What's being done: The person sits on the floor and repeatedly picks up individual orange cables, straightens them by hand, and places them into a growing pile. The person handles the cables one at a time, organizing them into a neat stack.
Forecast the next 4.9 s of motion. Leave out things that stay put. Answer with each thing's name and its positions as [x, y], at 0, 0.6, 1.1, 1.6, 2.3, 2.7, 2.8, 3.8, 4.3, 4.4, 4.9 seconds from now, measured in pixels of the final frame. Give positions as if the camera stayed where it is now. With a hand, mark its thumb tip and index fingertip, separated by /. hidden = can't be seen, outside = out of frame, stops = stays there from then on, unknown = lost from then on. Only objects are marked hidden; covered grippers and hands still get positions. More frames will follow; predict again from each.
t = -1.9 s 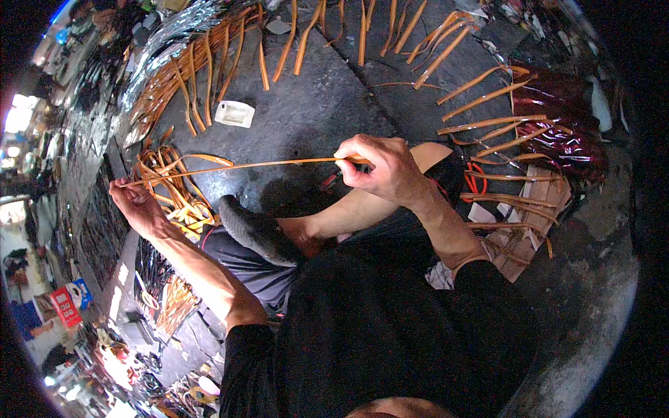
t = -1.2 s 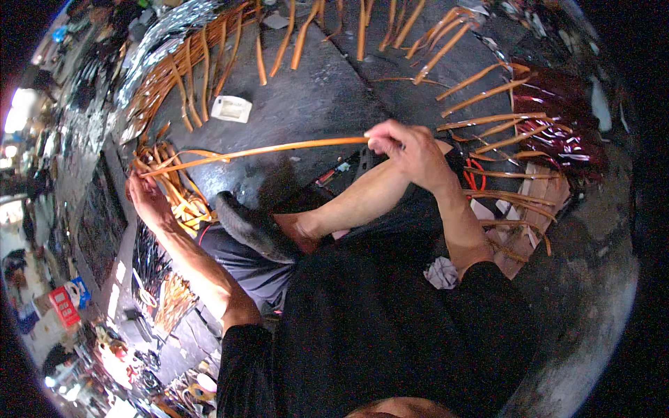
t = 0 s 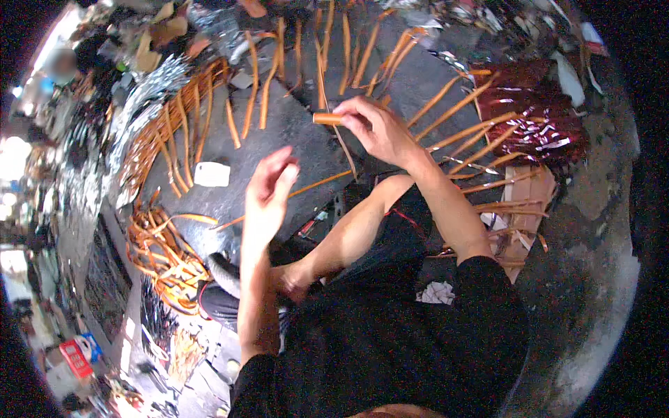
flat orange cable: [330, 119] [313, 155] [285, 171] [249, 189] [221, 215] [218, 226] [221, 224] [240, 253] [265, 235] [264, 235] [270, 234]
thin brown sliver: [344, 146] hidden hidden [297, 150] stops
left hand: [282, 172]/[282, 157] [288, 155]/[291, 146] [249, 165]/[252, 159] [183, 194]/[189, 184] [113, 248]/[113, 235] [105, 260]/[106, 248] [104, 258]/[105, 246] [247, 253]/[234, 234] [266, 239]/[266, 234] stops
right hand: [351, 117]/[347, 110] [314, 164]/[313, 141] [271, 179]/[273, 165] [283, 195]/[282, 184] [316, 204]/[316, 195] [324, 211]/[323, 201] [330, 211]/[328, 202] [282, 227]/[283, 227] [298, 226]/[293, 213] [298, 227]/[295, 215] [298, 227]/[299, 221]

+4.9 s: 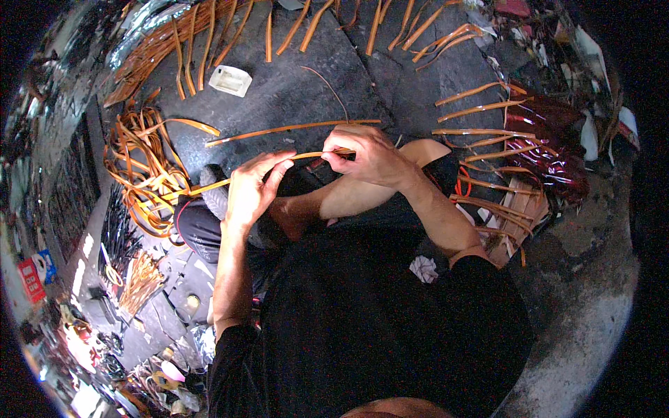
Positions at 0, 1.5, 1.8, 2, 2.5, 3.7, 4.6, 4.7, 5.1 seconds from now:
flat orange cable: [299, 156] [286, 120] [299, 132] [328, 133] [306, 110] [341, 100] stops
flat orange cable: [470, 92] [470, 92] [470, 92] [470, 92] [470, 92] [499, 87] [355, 83] [343, 84] [299, 85]
left hand: [289, 165]/[289, 156] [260, 135]/[259, 132] [274, 144]/[273, 139] [304, 142]/[303, 135] [251, 130]/[249, 125] [351, 114]/[355, 101] [313, 89]/[316, 76] [303, 91]/[307, 80] [245, 92]/[258, 86]
right hand: [329, 158]/[331, 152] [334, 116]/[343, 111] [498, 39]/[494, 35] [408, 84]/[403, 70] [382, 101]/[383, 99] [447, 68]/[445, 57] [343, 100]/[345, 82] [332, 102]/[335, 85] [305, 108]/[314, 91]

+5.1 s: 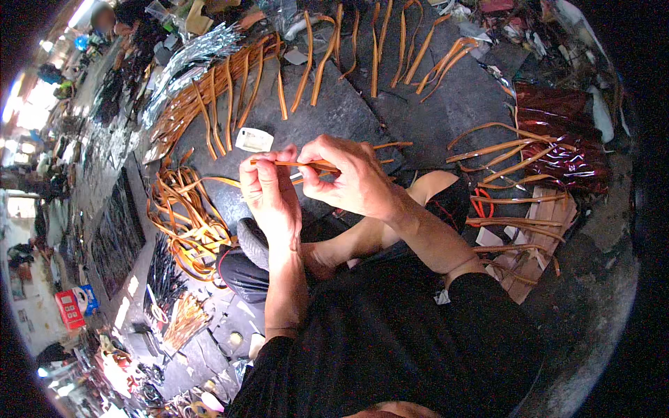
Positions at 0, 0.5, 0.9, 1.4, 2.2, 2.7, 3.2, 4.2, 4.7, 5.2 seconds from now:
flat orange cable: [289, 163] [287, 165] [284, 176] [285, 187] [289, 177] [270, 181] [246, 198] [252, 197] [335, 150] [380, 144]
left hand: [257, 166]/[267, 158] [186, 190]/[191, 176] [147, 209]/[152, 196] [131, 215]/[135, 204] [139, 208]/[143, 196] [181, 192]/[187, 182] [235, 198]/[233, 183] [231, 194]/[231, 191] [225, 192]/[235, 189] [276, 193]/[279, 185]
right hand: [306, 173]/[309, 159] [332, 182]/[334, 172] [354, 186]/[357, 176] [372, 193]/[373, 182] [407, 172]/[404, 167] [370, 161]/[372, 130] [290, 196]/[286, 185] [306, 194]/[306, 188] [410, 147]/[410, 139] [426, 101]/[421, 93]

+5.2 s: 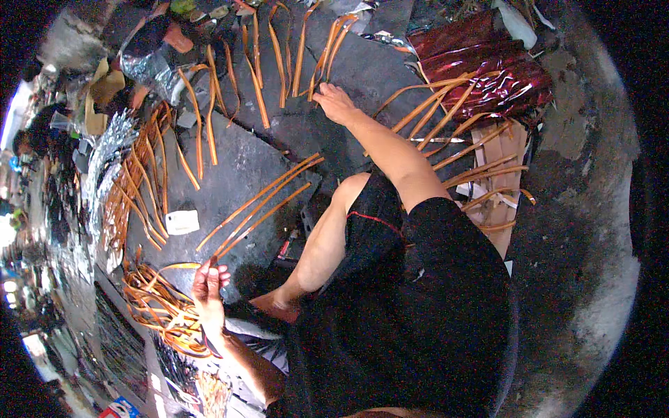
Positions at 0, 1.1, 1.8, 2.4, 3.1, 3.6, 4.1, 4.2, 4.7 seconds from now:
flat orange cable: [323, 57] [217, 218] [174, 273] [180, 278] [165, 299] [168, 302] [173, 311] [173, 309] [186, 306]
flat orange cable: [333, 54] [344, 85] [342, 97] stops
left hand: [212, 270]/[214, 260] [162, 260]/[166, 258] [164, 280]/[161, 261] [162, 286]/[159, 272] [143, 313]/[145, 300] [133, 323]/[131, 310] [121, 342]/[119, 332] [121, 344]/[118, 334] [120, 351]/[118, 342]
right hand: [323, 103]/[315, 97] [358, 119]/[358, 114] [185, 283]/[171, 266] [184, 295]/[178, 278] [188, 299]/[178, 295] [211, 286]/[200, 283] [235, 283]/[226, 282] [240, 279]/[232, 276] [256, 275]/[252, 270]

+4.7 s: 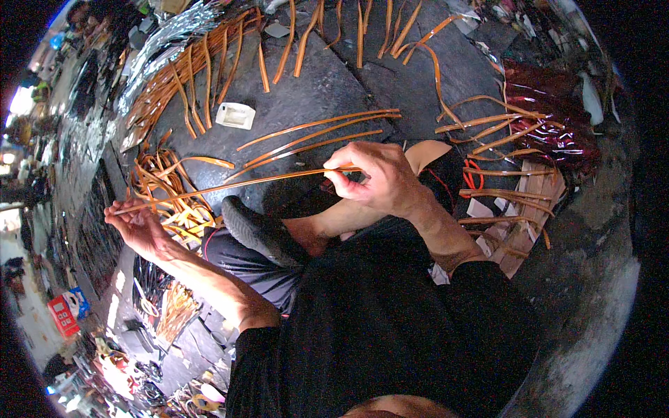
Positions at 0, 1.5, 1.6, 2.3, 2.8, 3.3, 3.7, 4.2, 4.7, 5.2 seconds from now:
flat orange cable: [225, 187] [305, 169] [305, 167] [318, 128] [276, 155] [312, 127] [355, 124] stops
flat orange cable: [437, 75] [437, 75] [437, 75] [437, 75] [437, 75] [437, 75] [429, 62] [421, 50] [379, 77] [370, 99]
left hand: [107, 224]/[109, 212] [313, 174]/[314, 165] [309, 172]/[311, 166] [246, 153]/[245, 143] [275, 160]/[276, 149] [238, 155]/[234, 136] [242, 172]/[234, 156] [221, 191]/[218, 183] [346, 110]/[344, 95] [253, 89]/[259, 90]
right hand: [332, 177]/[335, 167] [331, 164]/[335, 163] [339, 162]/[343, 160] [431, 110]/[430, 107] [298, 161]/[297, 146] [396, 112]/[396, 104] [406, 52]/[403, 36] [410, 47]/[410, 44] [389, 78]/[383, 70] [429, 112]/[435, 110]

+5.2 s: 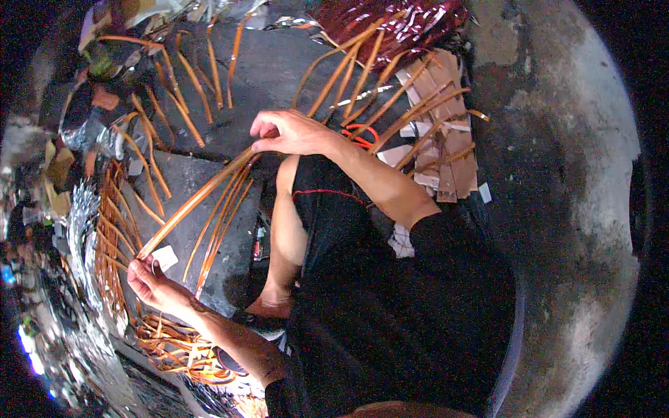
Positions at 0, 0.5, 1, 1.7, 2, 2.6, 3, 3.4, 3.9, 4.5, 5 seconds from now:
flat orange cable: [197, 199] [182, 238] [160, 274] [140, 301] [133, 319] [144, 327] [154, 326] [166, 321] [176, 317] [209, 259] [224, 242]
left hand: [137, 263]/[141, 258] [169, 247]/[172, 245] [167, 280]/[161, 268] [145, 309]/[144, 298] [137, 328]/[134, 319] [130, 363]/[127, 354] [132, 374]/[130, 367] [137, 378]/[135, 372] [153, 374]/[151, 367] [229, 257]/[219, 245] [242, 239]/[238, 234]
right hand: [255, 148]/[259, 139] [194, 255]/[181, 239] [181, 275]/[167, 266] [183, 283]/[170, 280] [190, 279]/[179, 276] [211, 266]/[201, 266] [226, 256]/[220, 253] [236, 250]/[229, 242] [236, 251]/[230, 242] [245, 204]/[246, 197] [265, 182]/[259, 170]

